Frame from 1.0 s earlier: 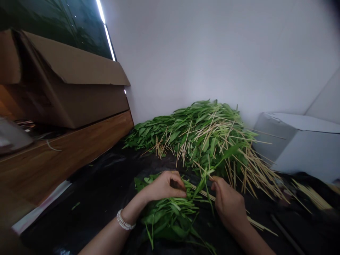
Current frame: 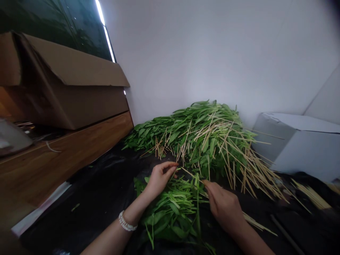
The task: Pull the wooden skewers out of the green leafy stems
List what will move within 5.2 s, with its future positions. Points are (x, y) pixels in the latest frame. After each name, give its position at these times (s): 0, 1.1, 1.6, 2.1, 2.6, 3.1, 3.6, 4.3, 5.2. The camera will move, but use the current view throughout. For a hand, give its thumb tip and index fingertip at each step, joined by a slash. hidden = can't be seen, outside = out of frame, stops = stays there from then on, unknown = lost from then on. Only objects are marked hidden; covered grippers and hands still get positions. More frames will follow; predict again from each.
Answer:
wooden skewer with leafy stems: (198, 178) (195, 181) (196, 181) (196, 181) (196, 181) (195, 182) (194, 183) (208, 177) (219, 172)
green leafy stem: (173, 174) (173, 176) (172, 176) (173, 176) (173, 176) (174, 177) (173, 178) (194, 177) (205, 180)
left hand: (177, 168)/(179, 166) (179, 169)/(179, 167) (179, 168)/(180, 167) (180, 171)/(181, 168) (180, 170)/(180, 167) (180, 172)/(180, 169) (180, 173)/(179, 171) (181, 172)/(184, 175) (181, 179)/(181, 180)
right hand: (210, 190)/(202, 183) (207, 191)/(200, 184) (207, 192)/(200, 184) (206, 191)/(200, 184) (206, 191)/(199, 183) (205, 192)/(198, 184) (205, 194)/(197, 185) (215, 186)/(208, 180) (222, 181)/(216, 177)

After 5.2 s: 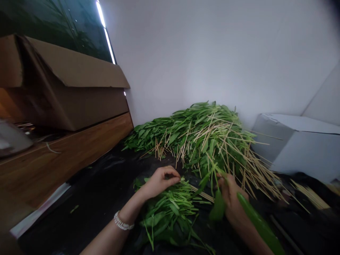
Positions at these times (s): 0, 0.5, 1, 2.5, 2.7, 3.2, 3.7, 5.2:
wooden skewer with leafy stems: (218, 172) (195, 180) (194, 182) (192, 185) (192, 185) (192, 185) (221, 169) (193, 182)
green leafy stem: (178, 183) (171, 176) (173, 176) (176, 183) (176, 183) (178, 185) (194, 175) (175, 190)
green leafy stem: hidden hidden hidden hidden hidden hidden (171, 188) (171, 179)
left hand: (180, 179)/(181, 181) (177, 169)/(179, 167) (178, 170)/(179, 166) (182, 175)/(183, 179) (183, 176)/(183, 179) (185, 179)/(185, 183) (179, 199)/(179, 195) (177, 169)/(178, 166)
right hand: (222, 181)/(215, 177) (207, 192)/(199, 184) (205, 193)/(197, 185) (204, 195)/(195, 186) (203, 195)/(194, 186) (202, 196)/(193, 187) (224, 181)/(220, 177) (207, 194)/(197, 185)

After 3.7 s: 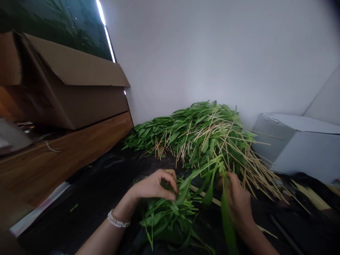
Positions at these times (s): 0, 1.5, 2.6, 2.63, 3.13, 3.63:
wooden skewer with leafy stems: (222, 169) (193, 182) (192, 183) (192, 183) (191, 184) (190, 185)
green leafy stem: (194, 175) (175, 189) hidden hidden hidden hidden
green leafy stem: (171, 188) (171, 179) (172, 178) (172, 178) (172, 182) (173, 188)
left hand: (179, 199)/(179, 194) (177, 169)/(178, 165) (180, 171)/(180, 165) (180, 171)/(180, 165) (180, 174)/(180, 175) (185, 181)/(185, 178)
right hand: (224, 180)/(220, 177) (207, 193)/(197, 185) (206, 194)/(196, 186) (206, 193)/(196, 186) (205, 195)/(195, 186) (203, 195)/(192, 187)

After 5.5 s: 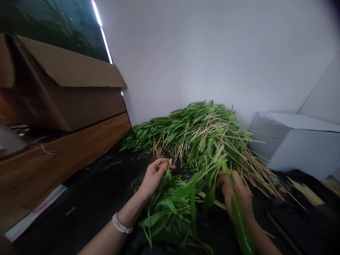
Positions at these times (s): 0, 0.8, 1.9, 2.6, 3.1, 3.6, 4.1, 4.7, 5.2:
wooden skewer with leafy stems: (224, 162) (190, 181) (189, 182) (192, 179) (219, 163) (201, 173) (188, 181) stops
green leafy stem: (167, 176) (169, 179) (173, 182) (175, 183) (197, 169) (179, 172) hidden hidden hidden
left hand: (170, 163)/(171, 163) (176, 170)/(177, 166) (178, 173)/(177, 172) (180, 180)/(181, 178) (176, 173)/(177, 170) (169, 164)/(170, 159) (174, 171)/(174, 163) stops
right hand: (223, 177)/(218, 175) (201, 191)/(194, 191) (200, 193)/(192, 189) (204, 190)/(196, 186) (222, 179)/(216, 176) (210, 186)/(204, 186) (200, 192)/(192, 188) stops

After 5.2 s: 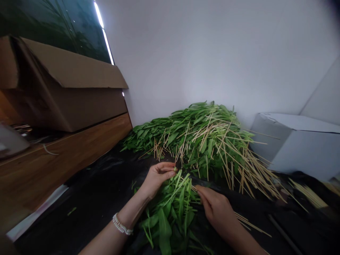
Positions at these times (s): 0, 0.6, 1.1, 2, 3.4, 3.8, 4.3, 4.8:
wooden skewer with leafy stems: (189, 183) (189, 183) (189, 183) (189, 183) (203, 152) (224, 129) (222, 94) (225, 125)
green leafy stem: (169, 181) (169, 181) (170, 181) (170, 183) (179, 153) (194, 125) (185, 97) hidden
left hand: (176, 173)/(175, 166) (176, 172)/(176, 166) (176, 172)/(177, 167) (177, 174)/(178, 172) (183, 187)/(184, 183) (186, 195)/(187, 190) (185, 195)/(187, 191) (185, 192)/(187, 189)
right hand: (202, 194)/(193, 188) (202, 194)/(193, 188) (202, 195)/(193, 189) (203, 195)/(193, 187) (221, 178)/(215, 172) (236, 156)/(231, 151) (244, 122)/(238, 119) (245, 127)/(237, 120)

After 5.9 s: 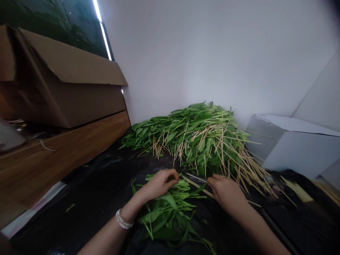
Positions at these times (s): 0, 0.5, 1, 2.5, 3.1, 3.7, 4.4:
wooden skewer: (201, 180) (195, 175) (190, 179) (190, 176) (210, 168) (193, 177) (191, 179)
green leafy stem: (171, 184) (169, 177) (171, 177) (180, 180) (204, 181) (186, 190) (186, 192)
left hand: (179, 181)/(179, 183) (175, 169)/(178, 166) (176, 170)/(176, 168) (177, 169)/(180, 172) (179, 182)/(182, 179) (176, 168)/(177, 165) (177, 171)/(177, 169)
right hand: (213, 182)/(211, 188) (204, 181)/(198, 177) (200, 187)/(191, 179) (200, 185)/(193, 181) (215, 176)/(209, 173) (202, 184)/(195, 181) (200, 186)/(193, 180)

